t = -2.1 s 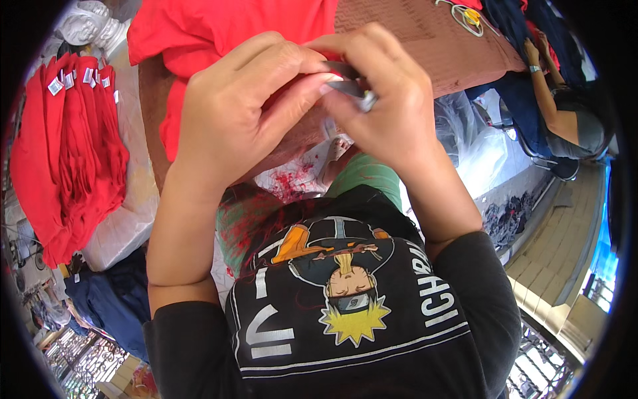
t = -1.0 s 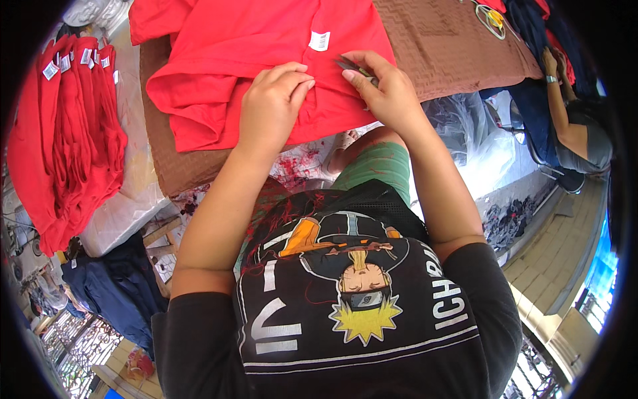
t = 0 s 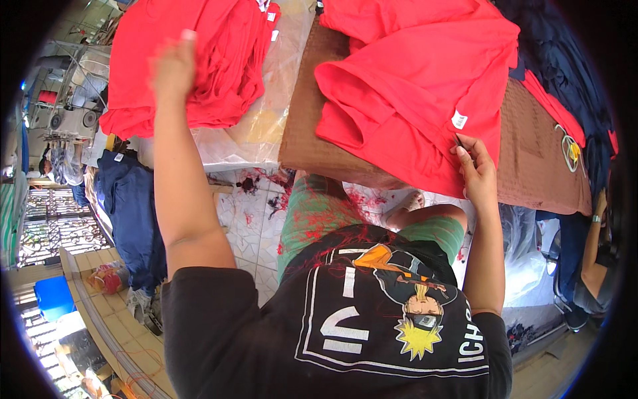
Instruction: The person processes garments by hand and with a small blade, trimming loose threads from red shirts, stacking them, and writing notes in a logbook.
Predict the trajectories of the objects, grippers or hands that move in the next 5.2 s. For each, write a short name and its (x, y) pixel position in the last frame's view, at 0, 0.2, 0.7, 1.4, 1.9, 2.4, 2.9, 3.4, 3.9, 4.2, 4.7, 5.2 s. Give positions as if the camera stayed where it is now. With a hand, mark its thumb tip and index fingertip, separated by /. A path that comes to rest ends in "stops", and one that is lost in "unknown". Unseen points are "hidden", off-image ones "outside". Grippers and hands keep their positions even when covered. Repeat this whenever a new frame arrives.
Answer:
red shirt with logo patch: (419, 95) (419, 95) (425, 97) (430, 98) (427, 95) (434, 92) (430, 90) (431, 88) (443, 108) (429, 92) (429, 90) (427, 104)
thread snips with white strap: (464, 148) (465, 144) (464, 148) (461, 151) (461, 152) (462, 139) (454, 140) (449, 138) (455, 136) (454, 137) (454, 138) (478, 140)
left hand: (180, 33)/(153, 37) (188, 31)/(163, 31) (442, 151)/(449, 134) (440, 142)/(444, 135) (440, 127)/(440, 124) (435, 136)/(437, 121) (441, 123)/(437, 119) (442, 120)/(437, 118) (429, 123)/(427, 120) (440, 126)/(440, 120) (439, 122)/(437, 120) (398, 143)/(390, 137)
right hand: (459, 148)/(457, 137) (463, 144)/(461, 135) (459, 149)/(459, 143) (457, 150)/(456, 146) (456, 153)/(458, 147) (458, 141)/(461, 134) (451, 143)/(452, 139) (446, 139)/(449, 135) (455, 140)/(456, 133) (453, 140)/(454, 134) (453, 141)/(452, 136) (471, 142)/(475, 132)

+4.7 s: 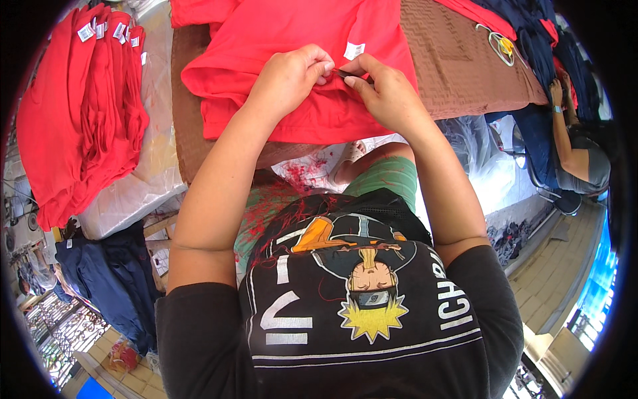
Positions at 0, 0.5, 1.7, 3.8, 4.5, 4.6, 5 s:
red shirt with logo patch: (301, 38) (297, 54) (326, 47) (308, 37) (308, 37) (308, 35) (303, 58)
thread snips with white strap: (351, 75) (378, 65) (430, 96) (367, 66) (356, 75) (360, 73) (395, 68)
left hand: (327, 66)/(325, 65) (280, 112)/(273, 108) (320, 59)/(320, 50) (346, 73)/(347, 67) (343, 65)/(338, 64) (350, 76)/(344, 74) (307, 153)/(302, 156)
right hand: (350, 78)/(348, 73) (370, 71)/(372, 59) (413, 91)/(416, 92) (367, 70)/(367, 62) (359, 78)/(358, 72) (363, 76)/(362, 68) (385, 71)/(386, 58)

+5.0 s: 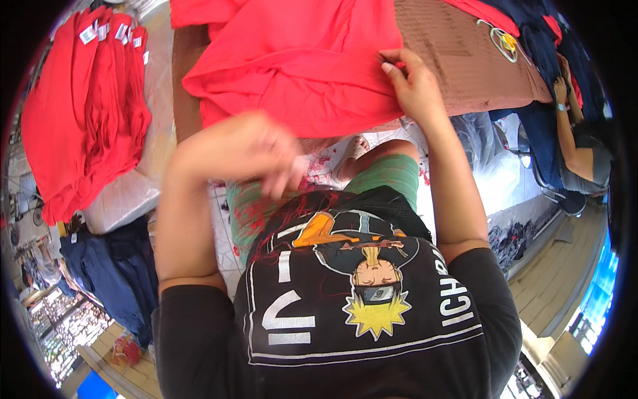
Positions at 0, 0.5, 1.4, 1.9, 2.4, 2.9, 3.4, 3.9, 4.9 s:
red shirt with logo patch: (299, 55) (293, 53) (309, 21) (328, 41) (339, 35) (346, 46) (352, 60) (353, 65) (345, 65)
thread snips with white strap: (392, 63) (352, 54) (401, 43) (388, 69) (377, 91) (368, 108) (373, 118) (370, 142) (387, 80)
left hand: (300, 148)/(296, 151) (349, 127)/(345, 115) (239, 83)/(242, 55) (266, 129)/(260, 123) (335, 84)/(333, 63) (334, 97)/(335, 86) (343, 110)/(336, 106) (347, 117)/(345, 112) (283, 142)/(284, 131)
right hand: (382, 66)/(383, 53) (338, 64)/(347, 52) (384, 51)/(379, 23) (440, 89)/(436, 72) (435, 95)/(436, 83) (363, 110)/(363, 97) (366, 118)/(367, 108) (358, 144)/(359, 130) (382, 86)/(387, 73)

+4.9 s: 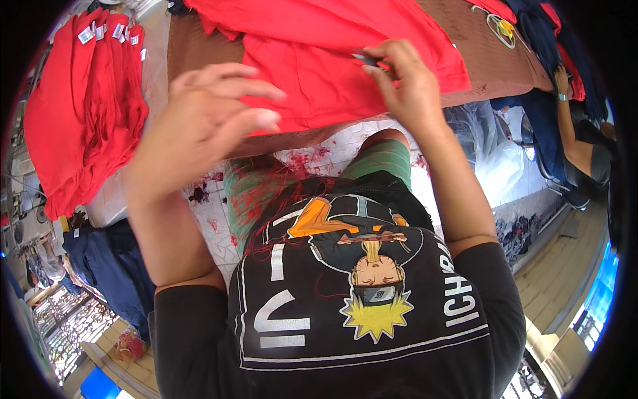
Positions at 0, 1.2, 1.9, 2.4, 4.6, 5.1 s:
red shirt with logo patch: (329, 50) (321, 53) (324, 47) (319, 46) (322, 26) (322, 26)
thread snips with white strap: (373, 62) (460, 42) (320, 83) (319, 84) hidden hidden
left hand: (265, 125)/(267, 115) (229, 79)/(238, 77) (283, 91)/(282, 83) (288, 100)/(287, 91) unknown
right hand: (368, 69)/(372, 55) (431, 45)/(431, 48) (315, 89)/(311, 80) (315, 88)/(312, 79) unknown

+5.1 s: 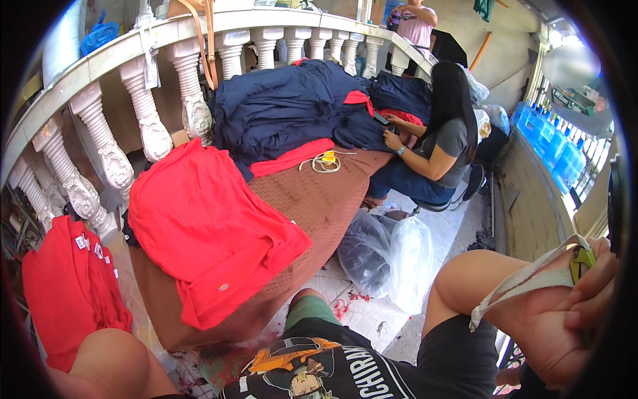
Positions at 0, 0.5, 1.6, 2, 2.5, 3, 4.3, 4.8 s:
red shirt with logo patch: (219, 239) (219, 239) (189, 246) (188, 253) (177, 269) (130, 214) (191, 279) (191, 279)
thread snips with white strap: (581, 262) hidden (309, 190) (239, 227) (219, 233) hidden (253, 205) (251, 204)

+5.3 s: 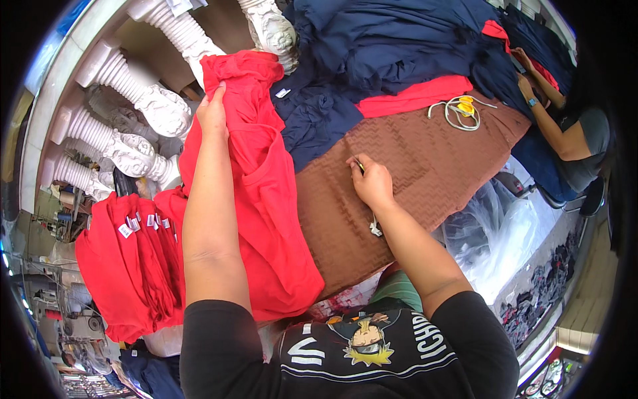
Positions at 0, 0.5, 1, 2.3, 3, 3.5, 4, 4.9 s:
red shirt with logo patch: (269, 269) (269, 269) (269, 269) (115, 302) (116, 307) (109, 304) (107, 301) (118, 296)
thread snips with white strap: (359, 166) (361, 165) (364, 156) (335, 204) stops
crumpled bunch of red shirts: (247, 115) (225, 100) (270, 127) stops
left hand: (224, 83)/(223, 82) (181, 75)/(182, 76) (259, 179)/(255, 158) (92, 290)/(91, 284) (105, 292)/(94, 280) (142, 309)/(139, 303) (123, 309)/(116, 303) (106, 295)/(105, 289)
right hand: (355, 166)/(352, 162) (355, 162)/(354, 161) (357, 152)/(358, 146) (158, 301)/(146, 296) (141, 300)/(139, 294) (121, 301)/(117, 292) (126, 295)/(125, 289) (166, 315)/(154, 305)

